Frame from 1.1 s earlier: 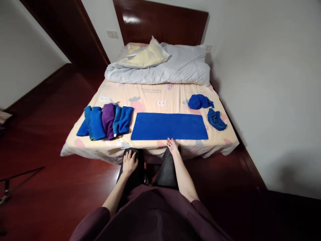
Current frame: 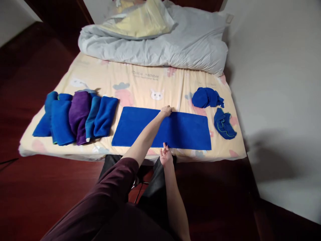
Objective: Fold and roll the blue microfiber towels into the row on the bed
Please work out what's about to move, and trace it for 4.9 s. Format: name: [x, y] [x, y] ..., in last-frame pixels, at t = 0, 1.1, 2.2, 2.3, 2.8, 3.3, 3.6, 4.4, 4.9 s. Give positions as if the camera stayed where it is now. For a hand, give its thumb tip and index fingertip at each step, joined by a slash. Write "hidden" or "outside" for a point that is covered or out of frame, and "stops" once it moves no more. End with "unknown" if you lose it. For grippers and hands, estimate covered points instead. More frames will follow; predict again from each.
blue microfiber towel: [164, 129] [168, 130] [227, 151] [225, 158] [195, 221] [137, 195] [141, 134] [148, 129] [145, 135]
left hand: [171, 113]/[171, 112] [172, 103]/[174, 102] unknown
right hand: [167, 146]/[166, 145] [172, 153]/[171, 154] unknown

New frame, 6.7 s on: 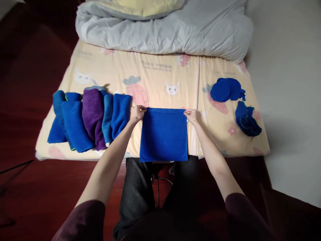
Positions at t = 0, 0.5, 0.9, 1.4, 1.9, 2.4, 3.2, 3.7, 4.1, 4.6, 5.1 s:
blue microfiber towel: [164, 135] [165, 133] [165, 132] [165, 124] [165, 124] [165, 124] [165, 124] [165, 124] [164, 129] stops
left hand: [146, 110]/[147, 110] [147, 107]/[148, 106] [147, 108]/[148, 106] [159, 109]/[156, 101] [151, 134]/[148, 124] [139, 165]/[140, 151] [143, 152]/[141, 146] [142, 153]/[141, 148] [139, 153]/[139, 151] [138, 155]/[143, 149] [138, 152]/[141, 147]
right hand: [183, 113]/[184, 113] [184, 109]/[184, 109] [184, 108]/[183, 106] [173, 111]/[175, 103] [178, 128]/[181, 120] [187, 155]/[187, 144] [185, 152]/[186, 146] [182, 153]/[186, 149] [182, 157]/[187, 153] [185, 154]/[184, 147] [187, 155]/[183, 149]

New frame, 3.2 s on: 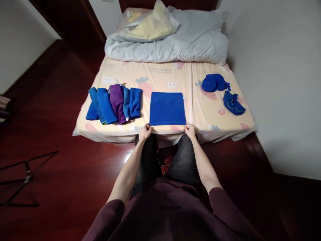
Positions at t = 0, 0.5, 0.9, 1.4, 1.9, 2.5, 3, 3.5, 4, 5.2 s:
blue microfiber towel: [168, 108] [167, 109] [167, 112] [166, 112] [167, 112] [166, 113] stops
right hand: [184, 126]/[185, 123] [182, 125]/[185, 125] [181, 128]/[186, 127] [184, 128]/[183, 123] [186, 128]/[182, 124] [183, 124]/[182, 123] [182, 123]/[183, 125] [182, 123]/[183, 124] [182, 124]/[183, 124] [177, 127]/[177, 124]

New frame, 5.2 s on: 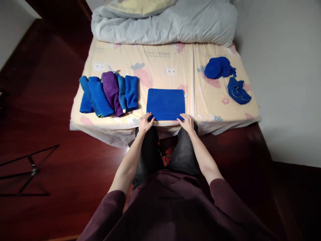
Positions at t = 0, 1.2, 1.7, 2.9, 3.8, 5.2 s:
left hand: [154, 118]/[154, 115] [146, 114]/[146, 113] [146, 114]/[146, 113] [148, 115]/[146, 114] [154, 117]/[153, 114] [146, 113]/[145, 112]
right hand: [179, 119]/[178, 115] [184, 114]/[184, 114] [184, 114]/[184, 116] [183, 114]/[184, 115] [181, 117]/[179, 115] [186, 113]/[186, 113]

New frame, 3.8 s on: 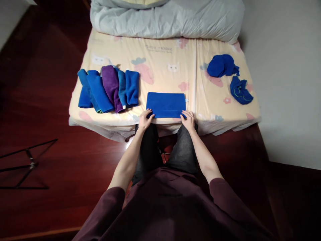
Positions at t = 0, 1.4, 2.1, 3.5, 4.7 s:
left hand: [154, 114]/[153, 112] [146, 110]/[146, 109] [146, 111]/[146, 110] [155, 116]/[150, 109] [147, 111]/[145, 108]
right hand: [182, 115]/[180, 113] [187, 111]/[186, 111] [186, 111]/[185, 113] [181, 115]/[181, 112] [186, 112]/[186, 111]

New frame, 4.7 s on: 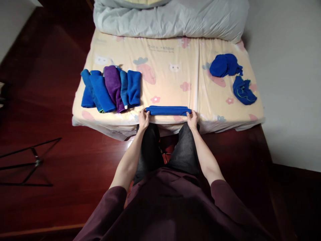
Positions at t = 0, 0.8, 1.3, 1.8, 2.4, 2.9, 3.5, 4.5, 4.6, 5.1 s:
blue microfiber towel: [168, 110] [166, 114] [167, 113] [169, 112] [165, 101] [145, 93] [133, 90] [128, 88] stops
left hand: [149, 111]/[147, 108] [146, 111]/[147, 110] [158, 123]/[156, 120] [157, 110]/[158, 111] [160, 93]/[154, 88] [136, 92]/[134, 82] [123, 94]/[117, 83] [122, 90]/[116, 78] unknown
right hand: [188, 112]/[188, 111] [187, 113]/[188, 112] [187, 113]/[186, 113] [187, 113]/[187, 114] [182, 115]/[187, 107] [142, 110]/[144, 99] [133, 107]/[133, 99] unknown

